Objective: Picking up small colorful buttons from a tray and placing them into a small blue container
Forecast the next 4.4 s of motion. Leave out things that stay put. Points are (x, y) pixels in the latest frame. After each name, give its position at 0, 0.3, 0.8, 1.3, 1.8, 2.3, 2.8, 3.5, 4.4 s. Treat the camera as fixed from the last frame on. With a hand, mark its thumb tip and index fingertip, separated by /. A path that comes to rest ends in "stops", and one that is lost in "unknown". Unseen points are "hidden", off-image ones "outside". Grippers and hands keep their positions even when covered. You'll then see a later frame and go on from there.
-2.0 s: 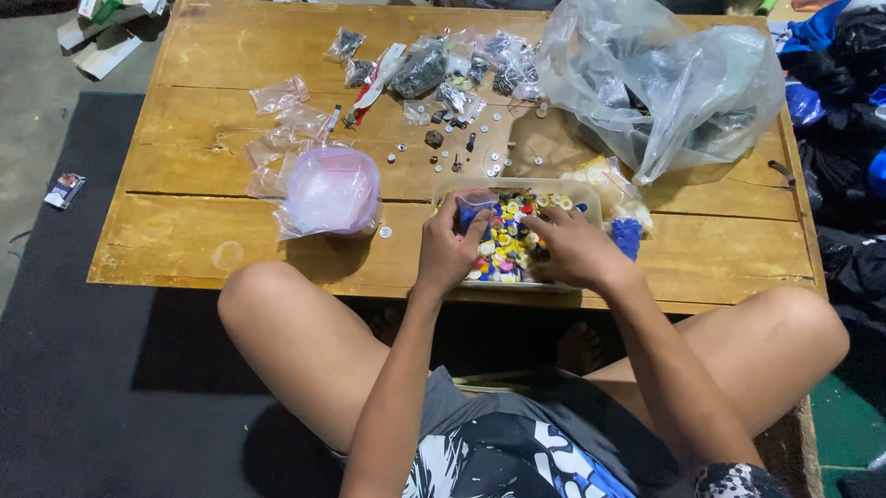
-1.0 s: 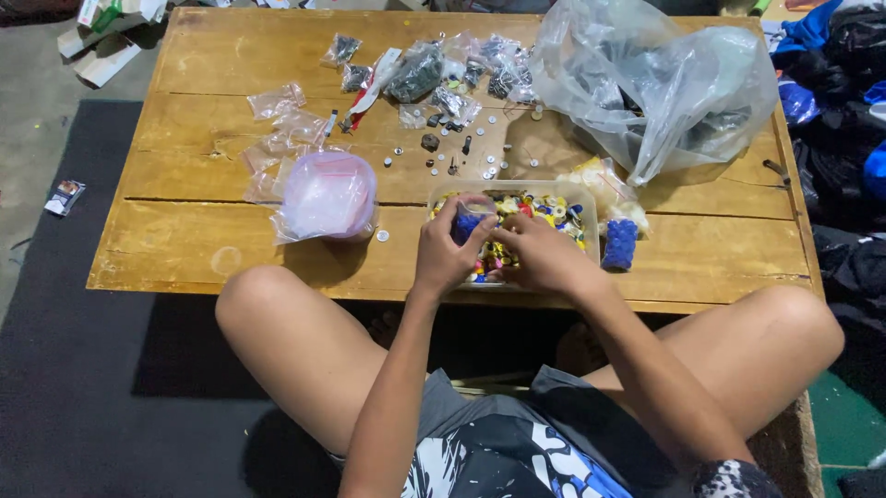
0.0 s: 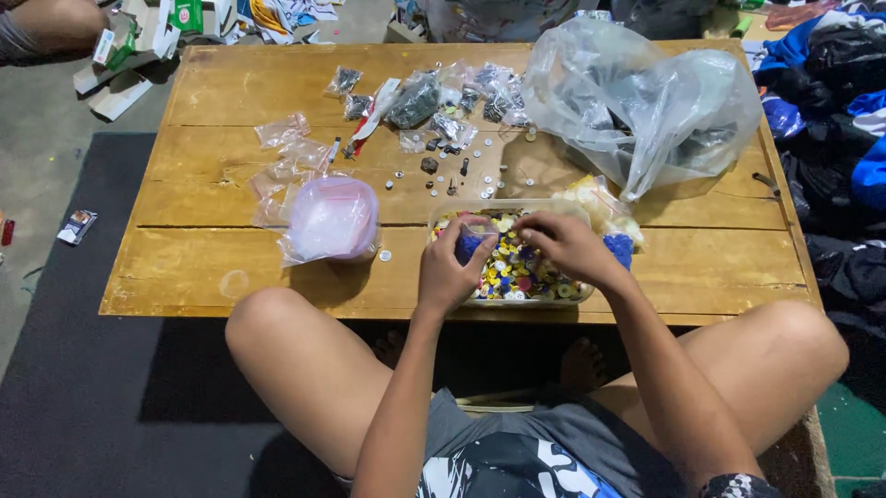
small clear bag of blue buttons: (473, 241) (477, 244) (476, 246) (479, 247) (480, 247) (481, 248) (489, 256) stops
left hand: (498, 239)/(486, 222) (504, 242)/(490, 224) (504, 242)/(490, 224) (505, 244)/(490, 224) (506, 245)/(493, 224) (504, 246)/(493, 227) (506, 268)/(502, 242) (505, 276)/(501, 253) (504, 264)/(497, 249)
right hand: (520, 234)/(511, 227) (536, 215)/(519, 212) (523, 245)/(510, 223) (527, 243)/(511, 228) (524, 231)/(511, 221) (522, 239)/(512, 236) (512, 234)/(499, 230) (511, 231)/(497, 228) (513, 232)/(494, 203)

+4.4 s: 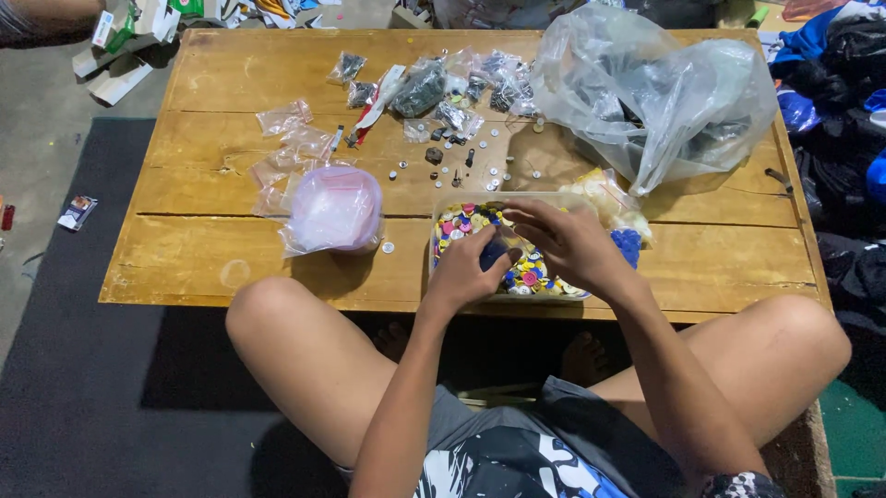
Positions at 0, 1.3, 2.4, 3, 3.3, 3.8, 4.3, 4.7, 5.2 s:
small clear bag of blue buttons: (496, 250) (483, 241) (487, 240) (493, 243) (485, 236) (485, 235) (490, 243) (480, 237) (484, 238)
left hand: (510, 260)/(504, 243) (499, 231)/(496, 230) (502, 238)/(497, 235) (508, 246)/(502, 236) (496, 231)/(495, 219) (498, 233)/(496, 219) (503, 241)/(503, 229) (492, 227)/(491, 223) (498, 229)/(497, 224)
right hand: (521, 227)/(501, 197) (534, 236)/(520, 222) (531, 222)/(523, 208) (518, 216)/(512, 202) (532, 229)/(521, 215) (528, 224)/(522, 215) (522, 216)/(512, 210) (507, 253)/(507, 240) (521, 223)/(518, 212)

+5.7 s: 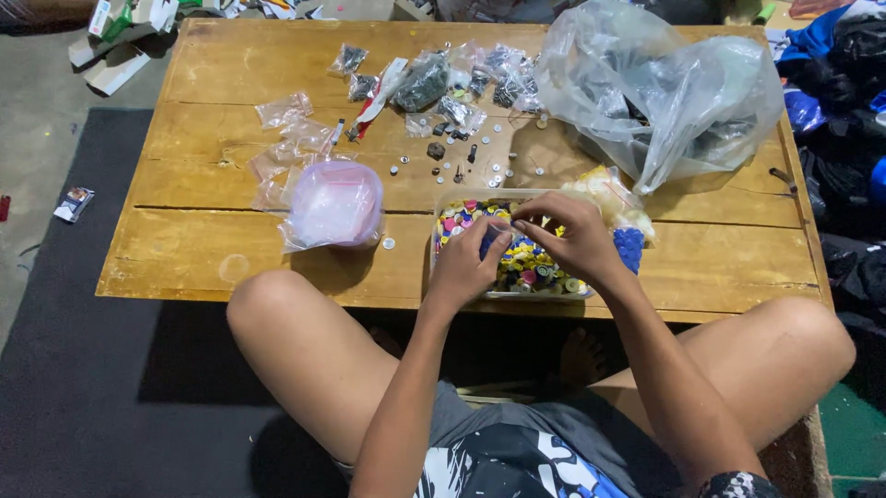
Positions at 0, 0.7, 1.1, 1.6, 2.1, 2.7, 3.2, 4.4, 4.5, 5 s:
small clear bag of blue buttons: (494, 238) (495, 237) (496, 239) (500, 240) (501, 236) (501, 228) (500, 226) (486, 235) (481, 230) (472, 234)
left hand: (509, 236)/(508, 228) (507, 236)/(508, 228) (504, 240)/(510, 225) (510, 253)/(509, 224) (512, 251)/(511, 225) (499, 250)/(500, 235) (505, 239)/(501, 233) (507, 230)/(493, 221) (501, 228)/(490, 215) (501, 228)/(486, 211)
right hand: (518, 225)/(510, 211) (517, 224)/(509, 219) (516, 242)/(512, 233) (519, 232)/(514, 224) (521, 230)/(513, 225) (517, 231)/(510, 219) (521, 227)/(507, 211) (531, 198)/(530, 194) (528, 213)/(526, 204) (521, 252)/(517, 244)

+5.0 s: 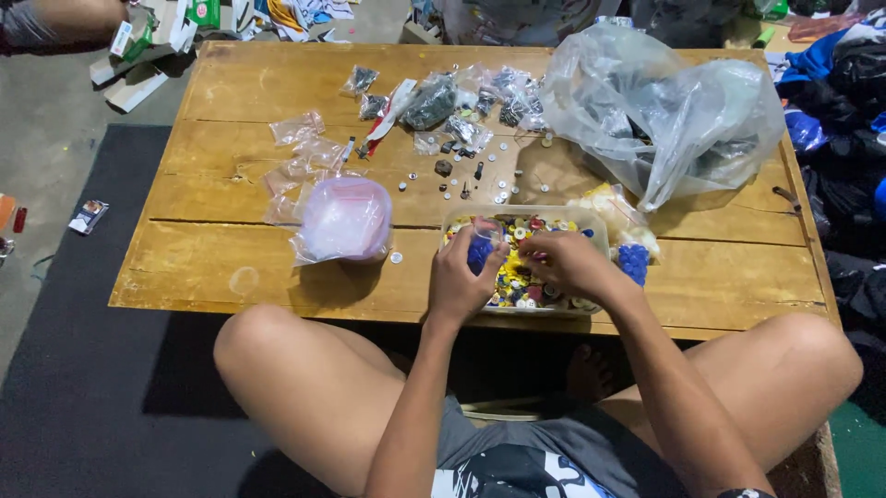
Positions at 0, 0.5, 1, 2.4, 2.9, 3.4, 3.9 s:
small clear bag of blue buttons: (480, 249) (460, 239) stops
left hand: (509, 243)/(494, 227) (478, 229)/(470, 222) (481, 228)/(475, 226) stops
right hand: (528, 266)/(524, 259) (482, 272)/(477, 249) (528, 266)/(526, 252) (545, 255)/(527, 240) (550, 244)/(539, 232) (558, 244)/(549, 235) (543, 243)/(533, 229)

